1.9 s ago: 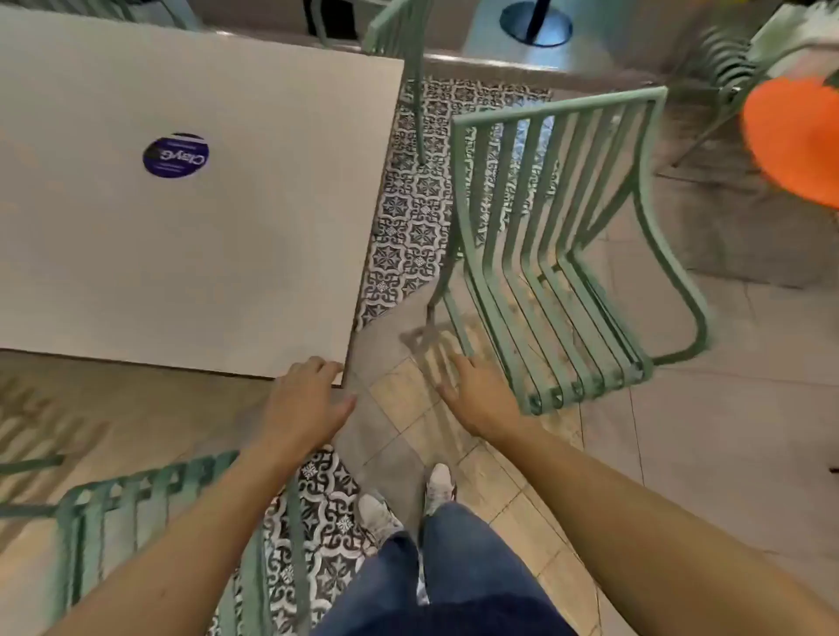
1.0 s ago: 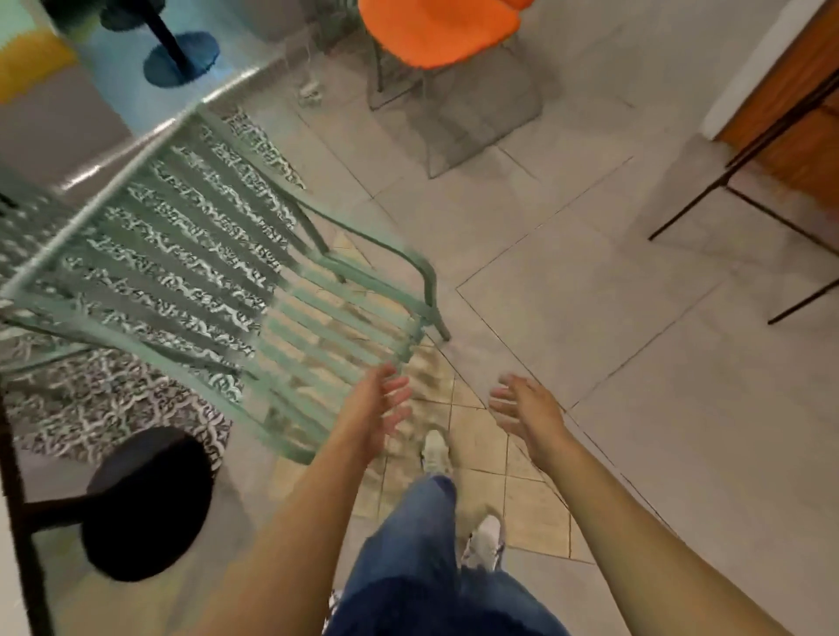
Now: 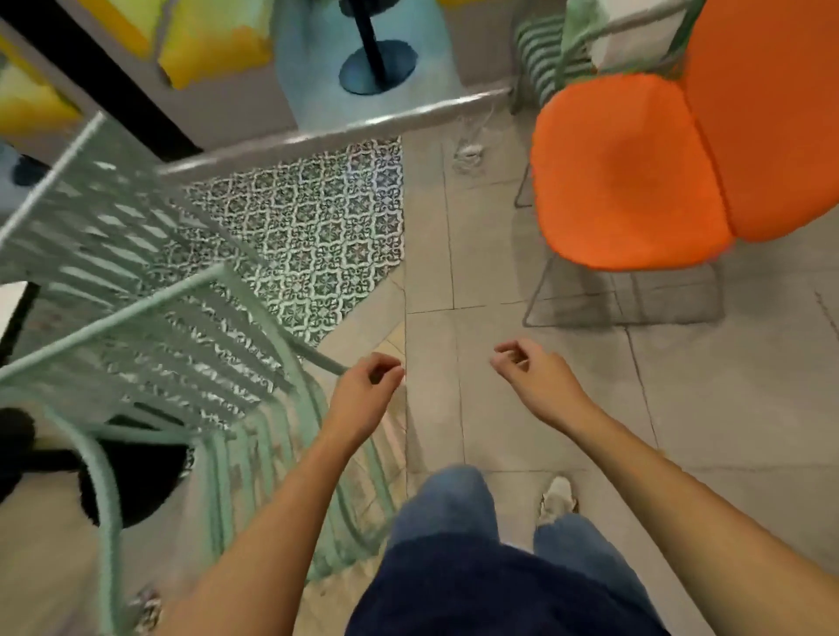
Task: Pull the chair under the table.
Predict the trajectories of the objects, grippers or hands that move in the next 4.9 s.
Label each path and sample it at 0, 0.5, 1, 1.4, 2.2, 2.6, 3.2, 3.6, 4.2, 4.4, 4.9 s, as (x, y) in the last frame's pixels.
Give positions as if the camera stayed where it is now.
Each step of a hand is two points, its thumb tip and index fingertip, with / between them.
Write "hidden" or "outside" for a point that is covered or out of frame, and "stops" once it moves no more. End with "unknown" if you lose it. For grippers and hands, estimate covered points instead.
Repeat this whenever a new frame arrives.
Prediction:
mint green slatted armchair: (223, 433) (223, 433) (223, 433) (223, 433) (221, 437) (238, 432) (236, 424) (256, 412) (264, 402) (267, 403) (272, 404)
left hand: (399, 369)/(404, 368) (326, 230)/(319, 231) (219, 185)/(210, 195) (169, 220)/(153, 225) (98, 311)/(115, 329) (129, 320)/(153, 327) (150, 301)/(169, 311) (204, 281)/(223, 292) (289, 288)/(328, 294) (276, 298)/(285, 294) (292, 307)/(292, 301)
right hand: (494, 356)/(494, 355) (374, 208)/(372, 205) (259, 136)/(248, 138) (152, 162)/(124, 169) (52, 325)/(37, 355) (44, 327)/(79, 370) (77, 301)/(84, 329) (135, 267)/(138, 295) (108, 279)/(95, 287) (114, 279)/(123, 278) (137, 266)/(136, 266)

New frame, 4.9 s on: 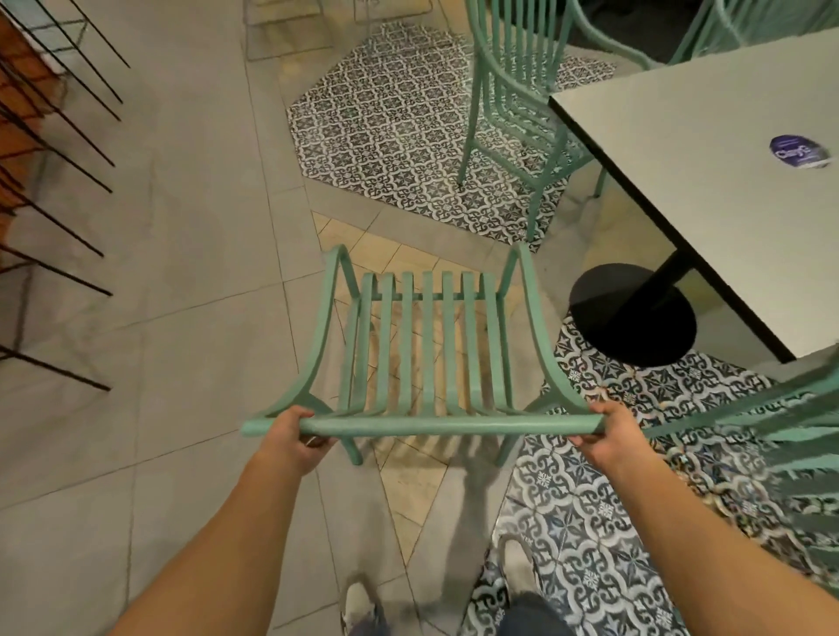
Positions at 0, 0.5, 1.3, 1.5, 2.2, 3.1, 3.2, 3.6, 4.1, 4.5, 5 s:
mint green slatted armchair: (426, 365) (395, 354) (381, 285) (381, 280) (398, 285) (437, 229) (450, 224) (503, 211) (538, 185) (551, 178) (560, 171)
left hand: (320, 411)/(322, 418) (289, 374)/(287, 377) (283, 263)/(280, 261) (297, 246)/(294, 245) (336, 215)/(316, 199) (379, 214)/(383, 217) (391, 208)/(393, 213) (437, 196)/(439, 201) (478, 176)/(477, 188) (496, 175)/(494, 179) (502, 169)/(497, 175)
right hand: (587, 409)/(580, 406) (536, 446)/(531, 445) (444, 397)/(445, 392) (424, 405)/(432, 401) (398, 401)/(432, 432) (413, 294)/(431, 319) (427, 291)/(445, 312) (481, 274)/(496, 296) (526, 247)/(539, 276) (541, 246)/(566, 261) (551, 243)/(579, 254)

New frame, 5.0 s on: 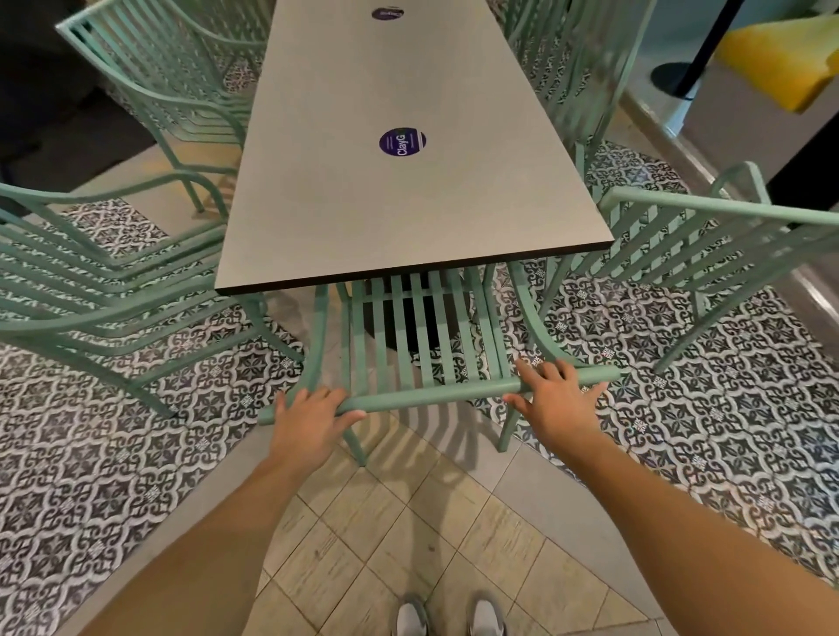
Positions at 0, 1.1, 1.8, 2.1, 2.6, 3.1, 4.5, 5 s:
mint green slatted armchair: (422, 344) (423, 337) (420, 338) (419, 339) (420, 337) (419, 366) stops
mint green slatted armchair: (695, 247) (695, 247) (695, 247) (695, 247) (695, 247) (695, 247) (724, 199) (736, 200)
left hand: (364, 406)/(348, 409) (373, 388)/(358, 388) (360, 389)/(346, 387) (361, 392)/(346, 391) (366, 394)/(352, 393) (563, 384)/(560, 380) (672, 199)/(672, 204) (734, 202)/(720, 211)
right hand: (505, 388)/(516, 361) (508, 366)/(521, 343) (496, 370)/(510, 349) (496, 373)/(509, 351) (501, 378)/(517, 350) (683, 409)/(691, 414) (826, 200)/(809, 220) unknown

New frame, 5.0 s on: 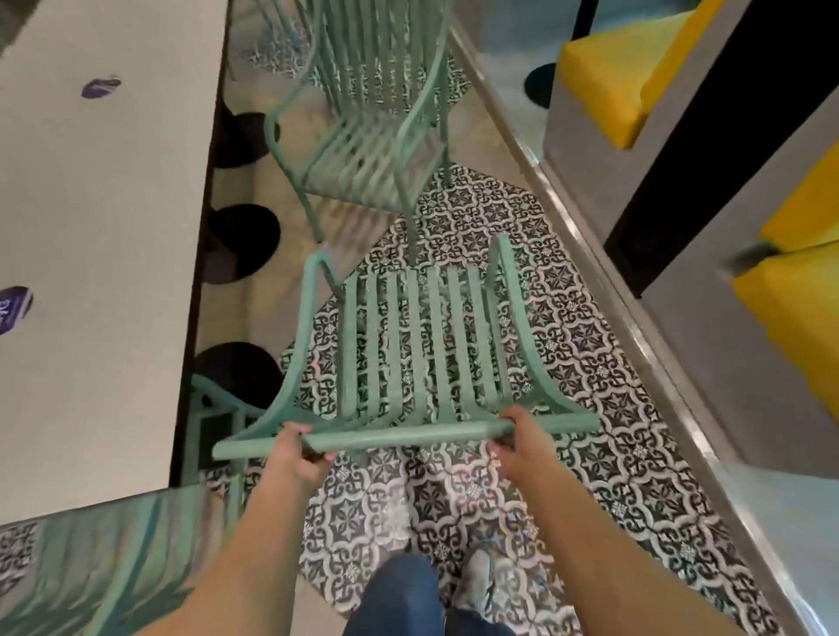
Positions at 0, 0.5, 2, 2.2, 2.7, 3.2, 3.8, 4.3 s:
mint green slatted armchair: (413, 361) (438, 337) (483, 306) (496, 291) (494, 266) (487, 237) (484, 225) (488, 228)
left hand: (320, 425)/(315, 430) (399, 392)/(401, 398) (525, 357)/(480, 368) (549, 337)/(511, 356) (568, 280)/(537, 313) (564, 228)/(532, 259) (539, 283)/(546, 310) (559, 269)/(556, 272)

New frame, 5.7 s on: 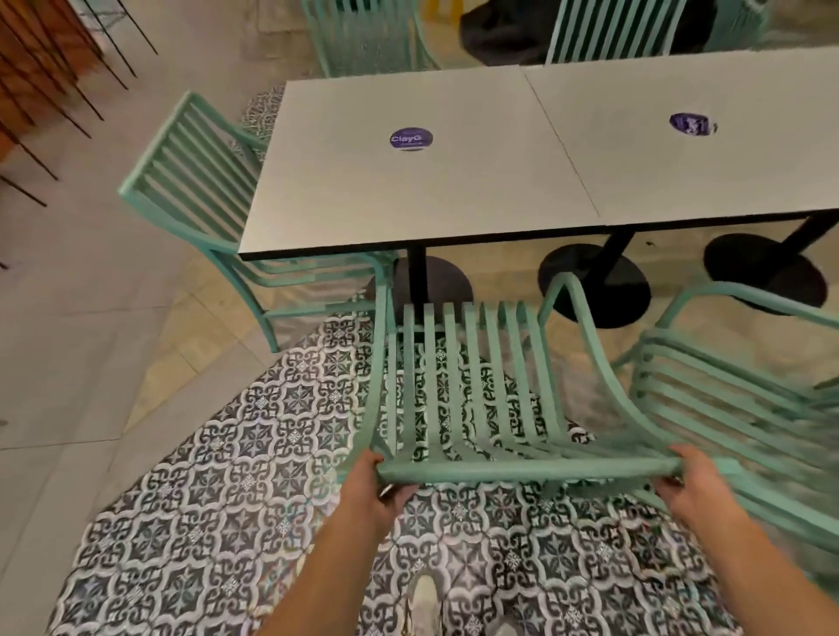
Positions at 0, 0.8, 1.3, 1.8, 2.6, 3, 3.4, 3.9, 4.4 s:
mint green slatted armchair: (478, 400) (503, 371) (500, 370) (493, 369) (493, 365) (492, 364) (488, 363) (500, 356) (500, 356)
left hand: (392, 453)/(399, 462) (433, 405)/(438, 415) (432, 408)/(437, 416) (431, 409)/(435, 416) (430, 404)/(435, 415) (425, 402)/(431, 415) (426, 397)/(438, 415) (627, 466)/(620, 490) outside
right hand: (667, 444)/(666, 445) (682, 388)/(680, 389) (681, 382)/(684, 388) (677, 382)/(683, 388) (673, 375)/(674, 380) (672, 376)/(673, 383) (675, 376)/(673, 384) outside/(838, 538) outside

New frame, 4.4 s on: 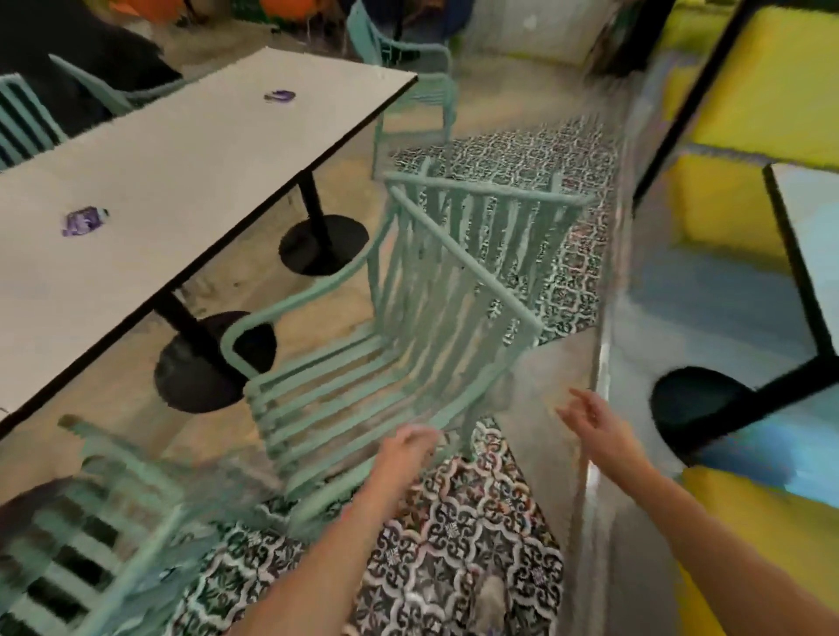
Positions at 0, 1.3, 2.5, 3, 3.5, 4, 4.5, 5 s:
mint green slatted armchair: (387, 354) (402, 337) (392, 337) (382, 336) (378, 340) (366, 335) (332, 321) (312, 311)
left hand: (439, 427)/(441, 433) (472, 251)/(459, 264) (481, 316)/(452, 335) (450, 337)/(416, 354) (395, 387)/(404, 403) (396, 370)/(393, 381) (341, 347)/(340, 363) (309, 332)/(311, 342)
right hand: (553, 408)/(562, 395) (452, 241)/(419, 244) (479, 270)/(466, 266) (470, 277)/(458, 275) (458, 231)/(459, 251) (452, 245)/(448, 246) (409, 233)/(409, 229) (388, 225)/(390, 223)

